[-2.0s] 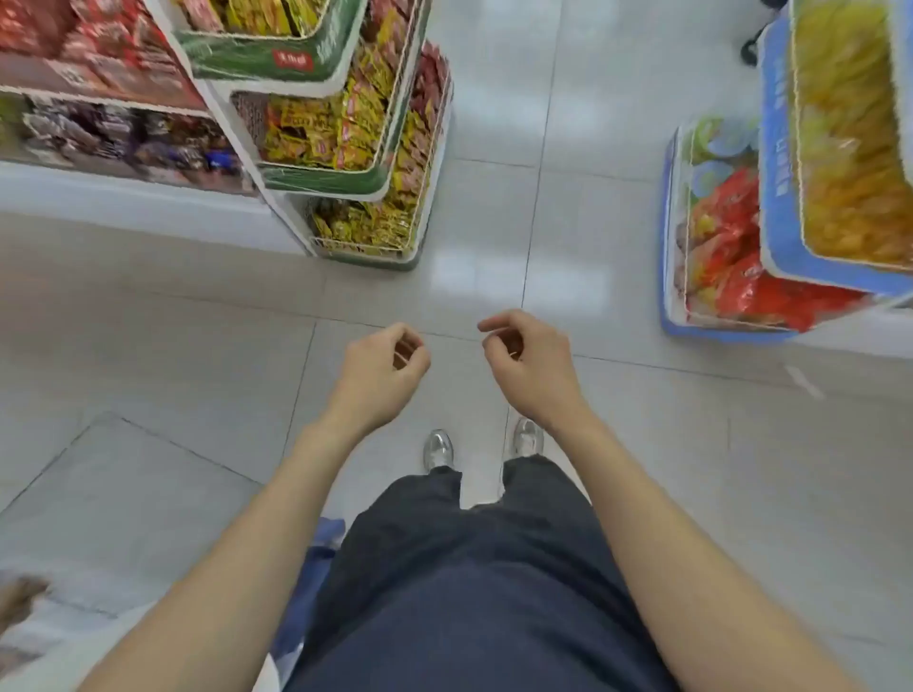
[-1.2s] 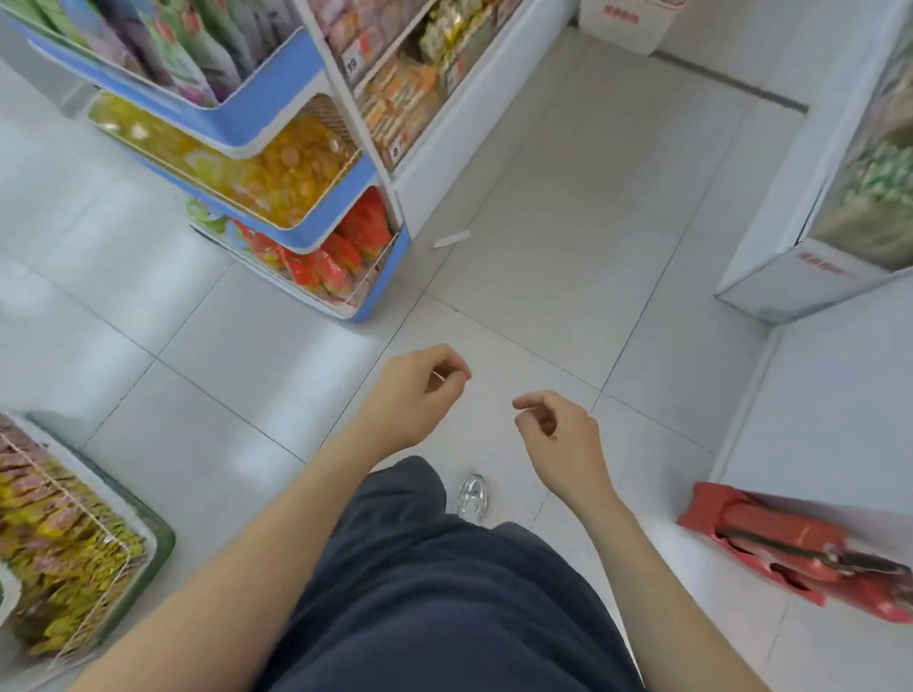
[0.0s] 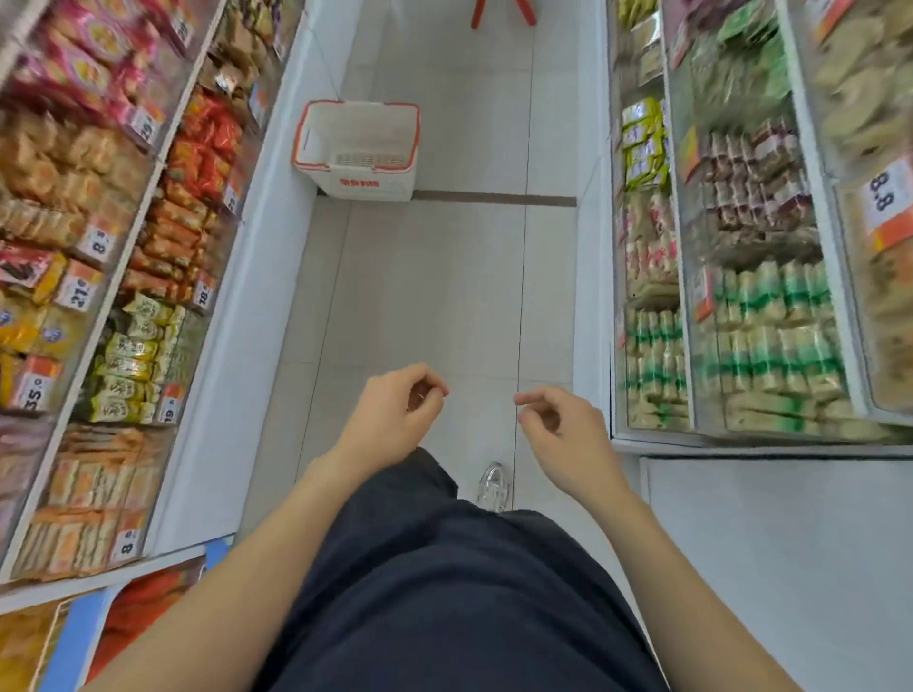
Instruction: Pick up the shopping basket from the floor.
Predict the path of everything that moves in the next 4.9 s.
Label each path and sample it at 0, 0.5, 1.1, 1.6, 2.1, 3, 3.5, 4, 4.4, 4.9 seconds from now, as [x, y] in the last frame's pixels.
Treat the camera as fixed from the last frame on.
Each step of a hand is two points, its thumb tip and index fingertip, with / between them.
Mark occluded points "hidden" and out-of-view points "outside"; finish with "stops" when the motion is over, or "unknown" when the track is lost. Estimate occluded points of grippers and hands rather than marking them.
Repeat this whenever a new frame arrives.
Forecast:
white shopping basket with orange handles: [358, 148] [358, 148] [358, 148] [358, 148] [358, 148] [377, 101] outside outside outside outside
left hand: [431, 396]/[444, 401] [452, 143]/[460, 143] outside outside [371, 73]/[372, 76] [368, 114]/[374, 123] outside outside outside outside
right hand: [530, 412]/[513, 404] [515, 114]/[502, 111] outside outside [391, 35]/[387, 43] [400, 48]/[402, 52] outside outside outside outside

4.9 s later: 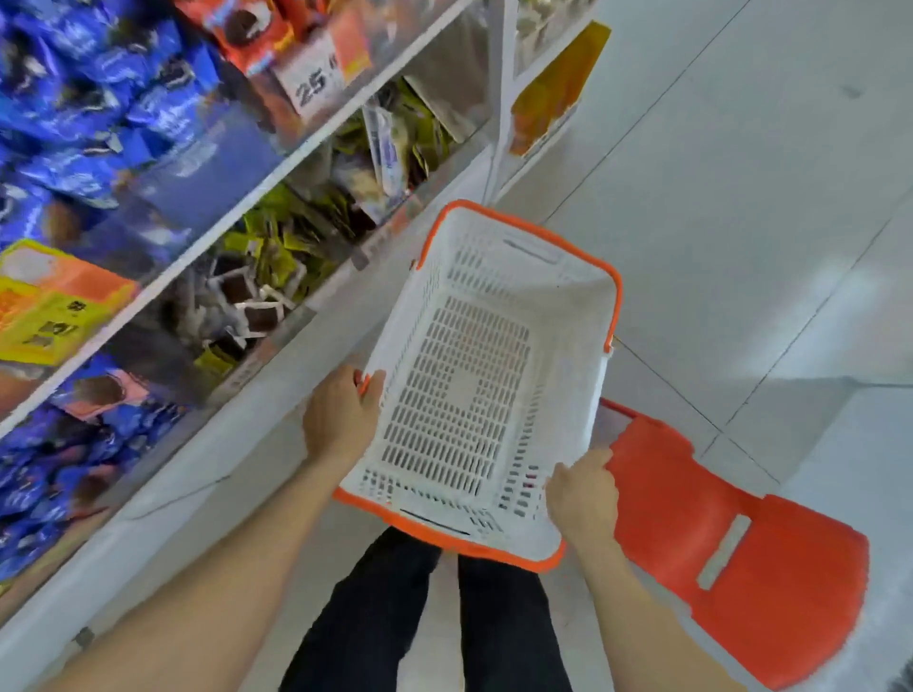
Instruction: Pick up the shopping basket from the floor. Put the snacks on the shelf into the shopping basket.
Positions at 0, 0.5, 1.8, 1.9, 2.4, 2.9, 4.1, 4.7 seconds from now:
white shopping basket with orange handles: [478, 382] [468, 342] [681, 155] [680, 153] [626, 193] [588, 165] stops
left hand: [374, 370]/[357, 400] [383, 358]/[374, 359] [621, 113]/[609, 130] [624, 120]/[612, 129] [573, 196]/[577, 188] [592, 178]/[596, 187] [433, 309]/[426, 315] [463, 398]/[423, 414]
right hand: [563, 470]/[582, 469] [513, 415]/[536, 403] [835, 210]/[844, 209] [821, 197]/[828, 198] [699, 222]/[705, 221] [660, 197]/[657, 209] [469, 254]/[474, 251] [538, 261]/[529, 233]

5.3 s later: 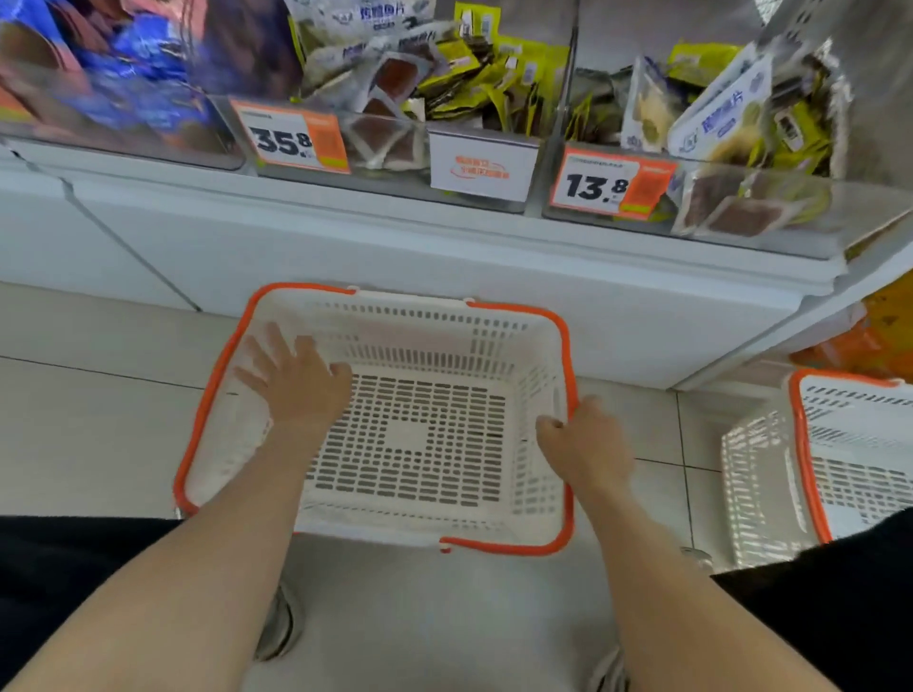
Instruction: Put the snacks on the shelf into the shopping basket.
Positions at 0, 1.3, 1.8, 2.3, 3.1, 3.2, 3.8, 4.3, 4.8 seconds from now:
white shopping basket with orange handles: [392, 421] [405, 405] stops
handful of yellow and white snack packets: hidden [386, 72] [397, 107] [395, 68] [425, 322] [440, 349] [421, 419] stops
handful of yellow and white snack packets: hidden hidden hidden hidden hidden hidden [398, 108] [400, 116] [384, 55]
left hand: [336, 372]/[310, 352] [375, 101]/[319, 41] [386, 124]/[341, 41] [290, 16]/outside [321, 296]/[332, 285] [328, 279]/[342, 274] [358, 95]/[311, 104] [372, 141]/[350, 126] [358, 61]/[320, 77]
right hand: [550, 421]/[572, 425] [430, 136]/outside [395, 130]/[352, 62] [397, 20]/outside [403, 290]/[422, 286] [395, 324]/[409, 312] [405, 116]/[452, 73] [409, 159]/[395, 57] [413, 75]/[398, 45]

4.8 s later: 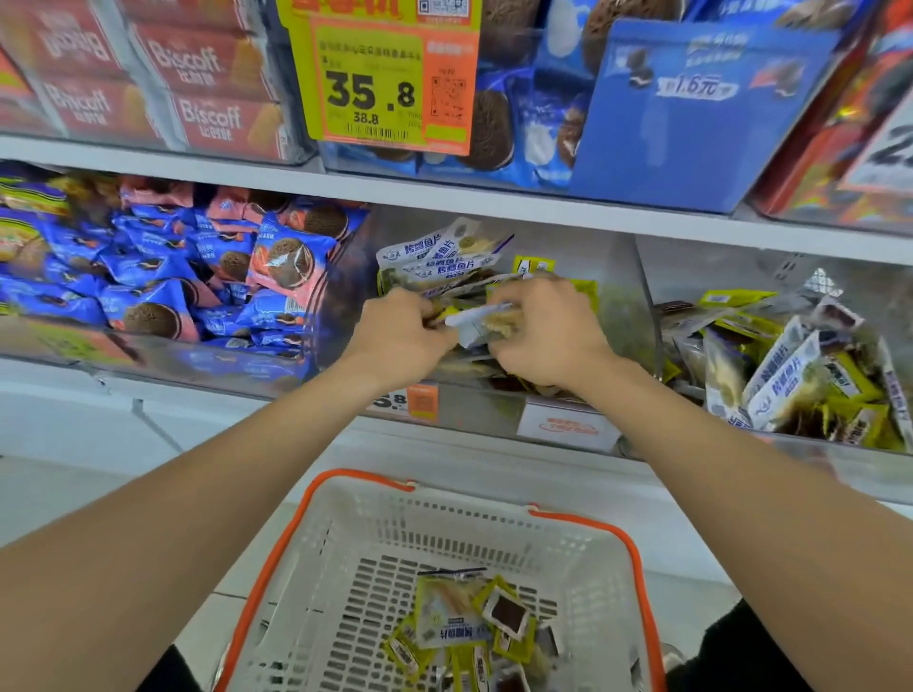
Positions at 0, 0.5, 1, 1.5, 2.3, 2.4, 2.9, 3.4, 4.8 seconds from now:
handful of yellow and white snack packets: [475, 325] [482, 455] [462, 626] [462, 626] [462, 626] [462, 626] [462, 626] hidden hidden
handful of yellow and clear snack packets: hidden hidden [471, 304] [472, 304] [488, 305] [497, 307] [523, 458] outside hidden
left hand: [454, 333]/[422, 351] [460, 509]/[451, 484] [433, 352]/[394, 362] [463, 358]/[431, 280] [413, 325]/[447, 292] [410, 329]/[438, 289] [443, 448]/[465, 435] [502, 487]/[486, 484] [458, 383]/[442, 347]
right hand: [501, 341]/[486, 315] [477, 530]/[498, 422] [519, 344]/[545, 318] [456, 369]/[501, 274] [516, 316]/[504, 292] [517, 310]/[517, 284] [507, 474]/[527, 415] [587, 354]/[561, 354] [480, 410]/[457, 318]

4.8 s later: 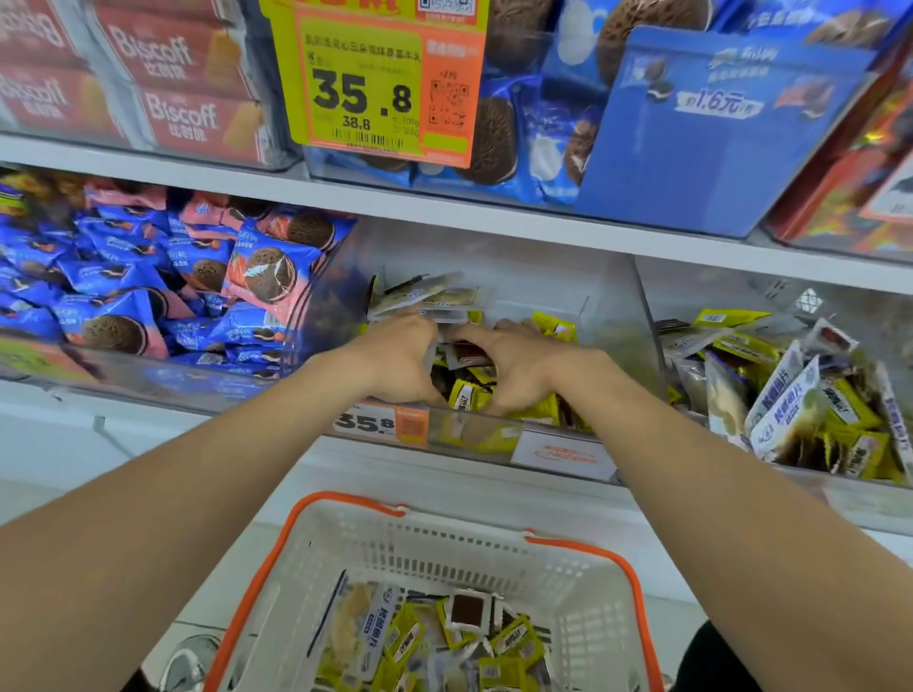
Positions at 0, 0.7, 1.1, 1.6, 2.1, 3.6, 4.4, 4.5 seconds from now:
handful of yellow and brown snack packets: [468, 374] [483, 319] [465, 448] [456, 645] [456, 645] [456, 645] hidden hidden
handful of yellow and brown snack packets: hidden hidden [540, 391] [540, 391] [509, 375] [494, 401] [447, 637] [447, 637]
left hand: [450, 405]/[433, 366] [457, 337]/[459, 313] [421, 540]/[449, 510] [507, 405]/[507, 386] [494, 443]/[499, 362] [534, 423]/[530, 391] [466, 406]/[417, 380] [451, 405]/[412, 381]
right hand: [473, 434]/[449, 335] [486, 356]/[491, 276] [467, 570]/[472, 470] [586, 389]/[548, 334] [547, 397]/[520, 336] [553, 436]/[545, 374] [515, 410]/[488, 345] [519, 407]/[481, 344]

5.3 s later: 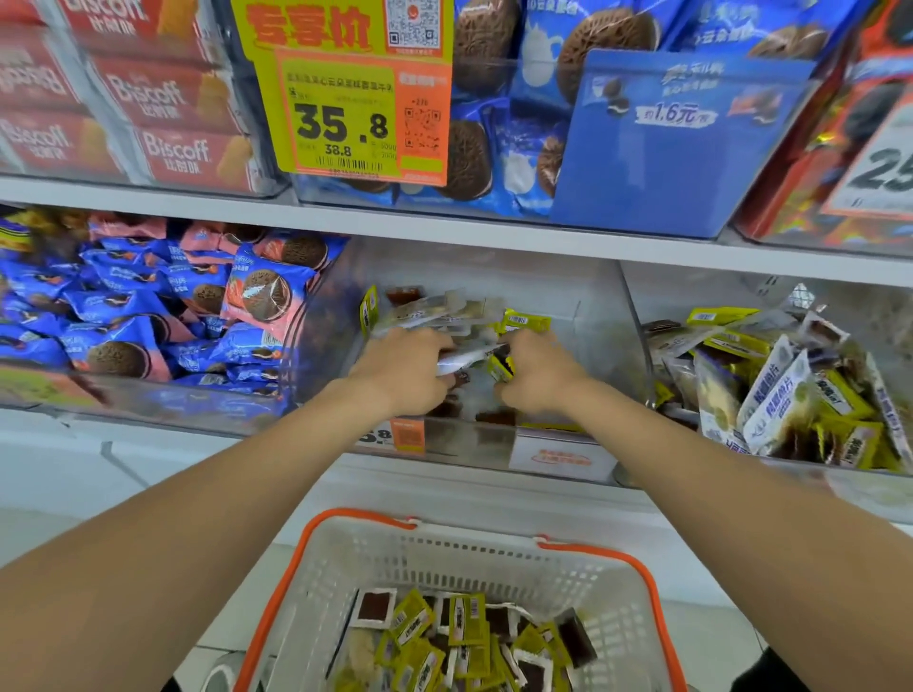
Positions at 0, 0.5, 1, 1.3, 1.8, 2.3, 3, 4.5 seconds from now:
handful of white, yellow and brown snack packets: [474, 357] [492, 343] outside outside hidden hidden hidden hidden
handful of clear and brown snack packets: hidden hidden [441, 347] [441, 347] [436, 337] [427, 317] [485, 356] [425, 633]
few small yellow and brown snack packets: hidden hidden hidden hidden [430, 405] [430, 405] hidden [466, 387]
left hand: [454, 376]/[453, 353] [487, 356]/[485, 332] [468, 584]/[460, 513] [420, 360]/[409, 348] [427, 397]/[402, 305] [427, 343]/[424, 303] [505, 397]/[442, 297] [435, 421]/[444, 335]
right hand: [499, 384]/[503, 368] [533, 330]/[559, 310] [513, 595]/[510, 517] [513, 367]/[517, 344] [474, 407]/[420, 307] [461, 329]/[430, 292] [526, 443]/[524, 344] [478, 421]/[492, 385]

